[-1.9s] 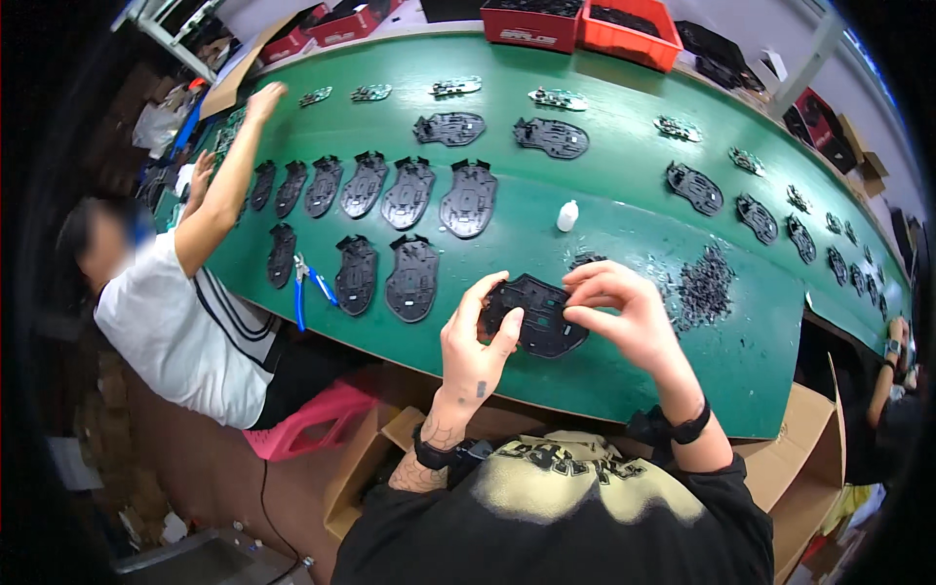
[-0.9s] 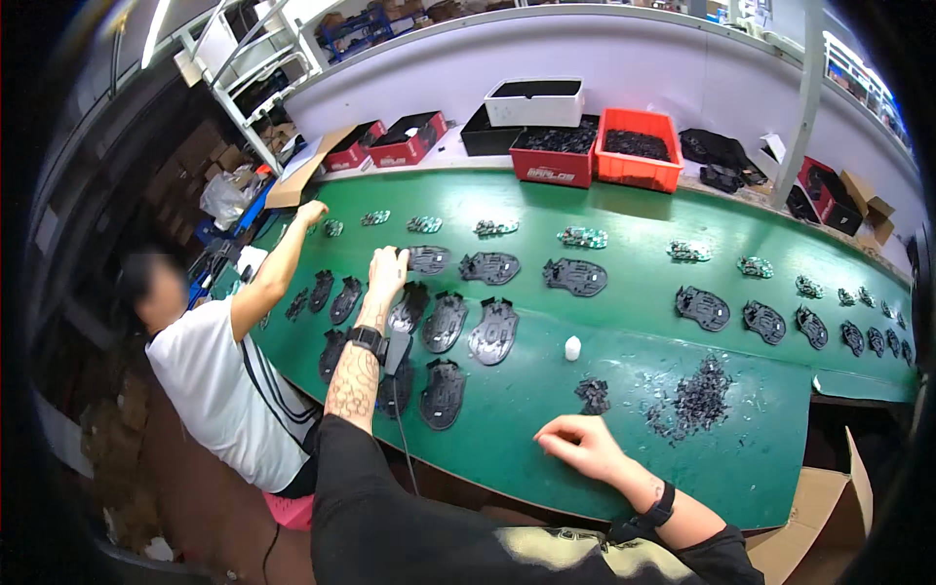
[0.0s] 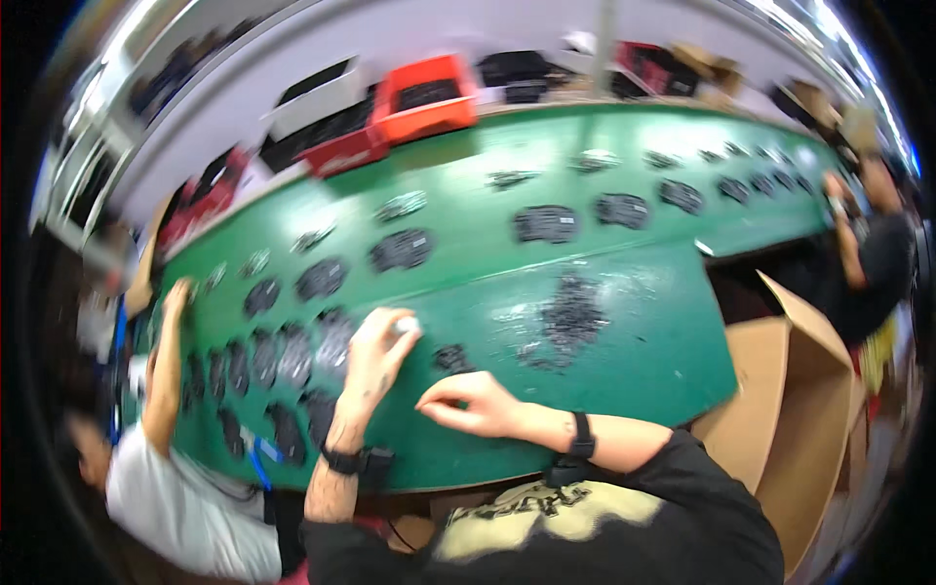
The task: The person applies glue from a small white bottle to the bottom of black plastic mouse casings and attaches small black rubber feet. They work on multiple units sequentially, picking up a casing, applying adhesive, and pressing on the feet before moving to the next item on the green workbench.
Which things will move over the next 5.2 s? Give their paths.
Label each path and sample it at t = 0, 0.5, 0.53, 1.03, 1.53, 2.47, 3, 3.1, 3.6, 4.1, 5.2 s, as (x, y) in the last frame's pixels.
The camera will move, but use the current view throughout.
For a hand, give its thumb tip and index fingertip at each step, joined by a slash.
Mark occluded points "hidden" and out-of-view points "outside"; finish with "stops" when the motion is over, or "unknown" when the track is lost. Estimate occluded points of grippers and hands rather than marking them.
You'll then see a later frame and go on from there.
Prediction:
small white glue bottle: (407, 325) (417, 397) (410, 401) (434, 323) (412, 310) (397, 348) (387, 400) (386, 402) (362, 382) (324, 415) (355, 354)
left hand: (416, 336)/(408, 313) (427, 394)/(416, 386) (425, 396)/(411, 386) (449, 430)/(448, 415) (420, 430)/(419, 417) (397, 442)/(394, 425) (398, 451)/(393, 429) (399, 453)/(393, 430) (387, 458)/(378, 434) (364, 458)/(361, 431) (364, 446)/(356, 429)
right hand: (430, 412)/(425, 404) (427, 383)/(413, 397) (428, 382)/(413, 394) (448, 300)/(449, 315) (407, 305)/(423, 306) (398, 346)/(409, 340) (386, 407)/(397, 394) (385, 407)/(396, 394) (367, 385)/(376, 373) (342, 429)/(332, 408) (368, 357)/(368, 341)

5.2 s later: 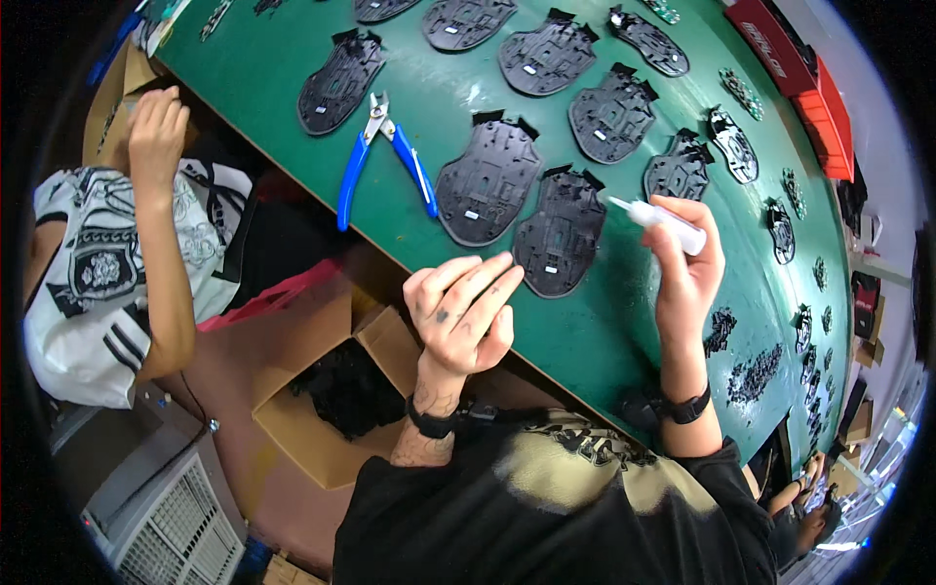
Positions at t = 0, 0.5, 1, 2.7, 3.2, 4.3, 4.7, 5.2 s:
small white glue bottle: (663, 224) (701, 245) (700, 249) (691, 245) (691, 245) (697, 245) (703, 249) (705, 244)
left hand: (508, 306)/(515, 271) (547, 285)/(564, 271) (564, 261)/(582, 245) (562, 251)/(577, 239) (572, 270)/(578, 242) (556, 248)/(547, 242) (551, 251)/(535, 243) (631, 279)/(631, 272)
right hand: (646, 227)/(655, 203) (720, 254)/(698, 232) (720, 258)/(697, 235) (708, 253)/(692, 233) (706, 253)/(692, 234) (706, 249)/(688, 233) (713, 250)/(695, 235) (716, 250)/(695, 234)

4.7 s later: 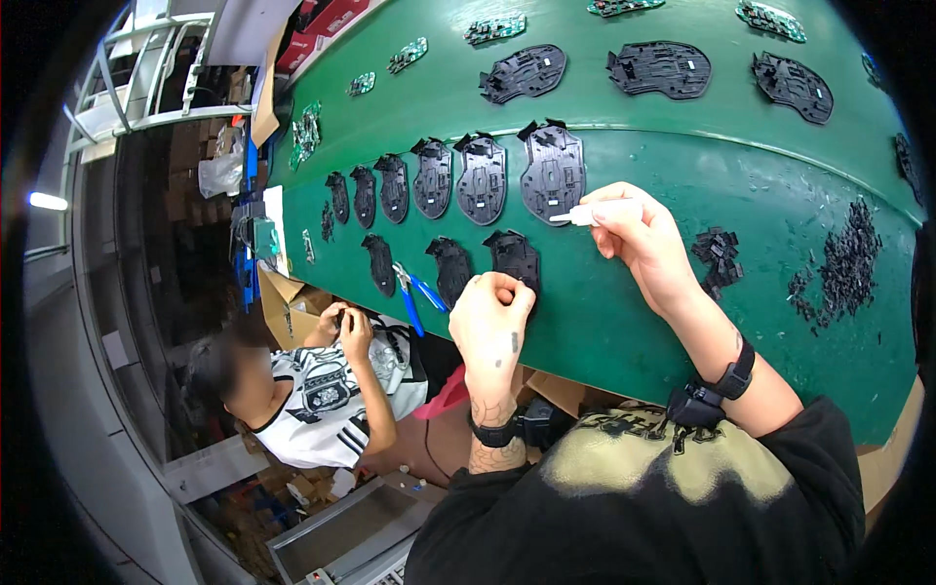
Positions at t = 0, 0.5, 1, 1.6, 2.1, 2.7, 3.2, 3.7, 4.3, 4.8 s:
small white glue bottle: (597, 214) (598, 206) (598, 207) (598, 207) (595, 208) (595, 208) (591, 215) (561, 201) (518, 189) (520, 189)
left hand: (520, 289)/(511, 289) (549, 286)/(544, 282) (554, 291)/(548, 280) (519, 296)/(515, 283) (524, 287)/(517, 277) (522, 283)/(517, 286) (419, 323)/(412, 317) (462, 354)/(446, 346) (514, 348)/(514, 331) (517, 348)/(519, 331)

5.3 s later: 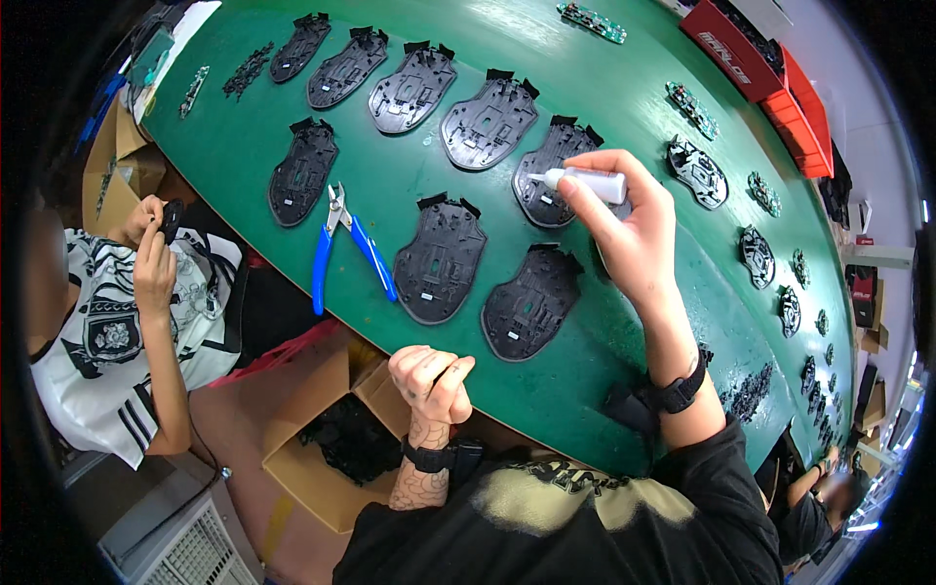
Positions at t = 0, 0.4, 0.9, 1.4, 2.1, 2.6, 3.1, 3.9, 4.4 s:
small white glue bottle: (585, 183) (535, 118) (525, 121) (505, 98) (423, 65) (403, 60) (291, 133) (295, 133) (340, 14)
left hand: (463, 384)/(466, 360) (457, 401)/(456, 356) (458, 406)/(456, 357) (460, 407)/(456, 357) (458, 395)/(464, 354) (459, 398)/(460, 350) (363, 397)/(341, 409) (392, 410)/(390, 421) (389, 410)/(387, 418)
right hand: (560, 188)/(575, 171) (508, 125)/(525, 122) (492, 132)/(515, 126) (472, 109)/(496, 104) (394, 88)/(423, 73) (372, 83)/(405, 68) (272, 160)/(304, 137) (276, 160)/(301, 135) (311, 40)/(346, 27)

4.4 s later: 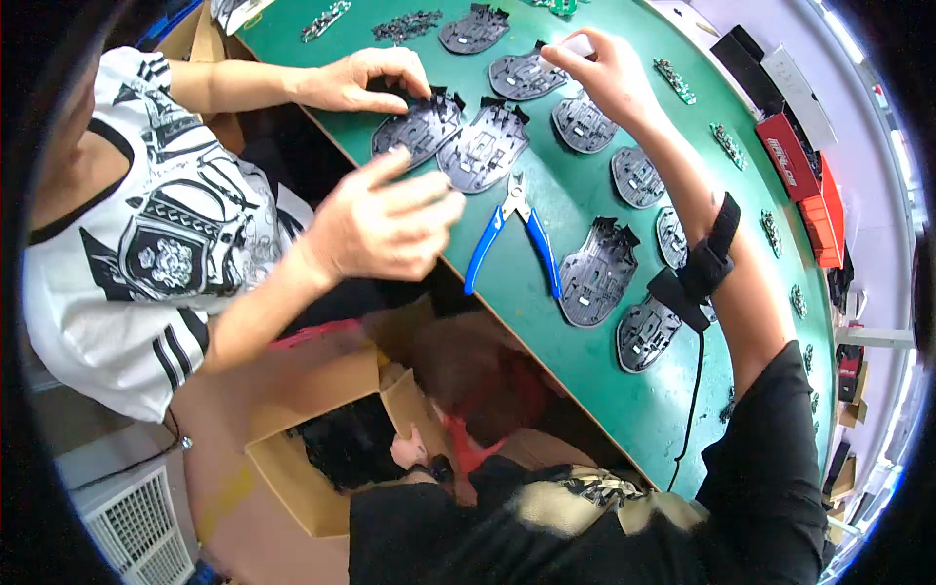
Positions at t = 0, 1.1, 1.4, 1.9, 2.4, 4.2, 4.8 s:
small white glue bottle: (572, 47) (539, 31) outside (487, 6) (481, 10) (486, 164) (767, 295)
right hand: (543, 55)/(562, 58) (511, 36)/(538, 39) (482, 2)/(510, 8) (461, 17)/(488, 17) (454, 23)/(483, 17) (462, 184)/(482, 169) (784, 296)/(753, 286)

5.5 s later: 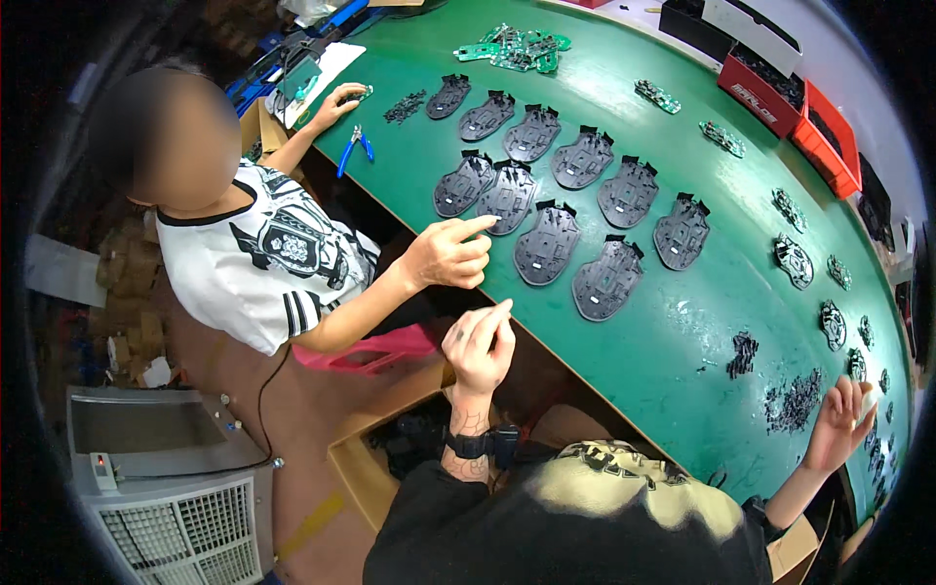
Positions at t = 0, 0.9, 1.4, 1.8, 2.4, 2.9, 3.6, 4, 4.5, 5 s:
small white glue bottle: (866, 401) (855, 413) (857, 444) (854, 451) (849, 447) (849, 440) (848, 433) stops
black plastic mouse casing: (506, 196) (506, 196) (503, 208) (644, 159) (740, 199) stops
black plastic mouse casing: (680, 231) (680, 231) (680, 231) (680, 231) (680, 231) (667, 148) stops
black plastic mouse casing: (627, 192) (627, 192) (627, 192) (627, 192) (627, 192) (627, 192) (608, 191) (614, 187) (591, 99) (586, 97)
left hand: (500, 316)/(506, 303) (485, 204)/(489, 186) (497, 191)/(507, 169) (613, 133)/(601, 110) (708, 191)/(696, 163) (653, 130)/(640, 114) (603, 166)/(611, 149) (616, 176)/(624, 158) (573, 88)/(553, 78) (559, 82)/(549, 68)
right hand: (872, 406)/(870, 387) (860, 414)/(858, 399) (863, 449)/(863, 435) (860, 457)/(858, 445) (857, 448)/(854, 440) (856, 443)/(853, 432) (855, 434)/(853, 423) stops

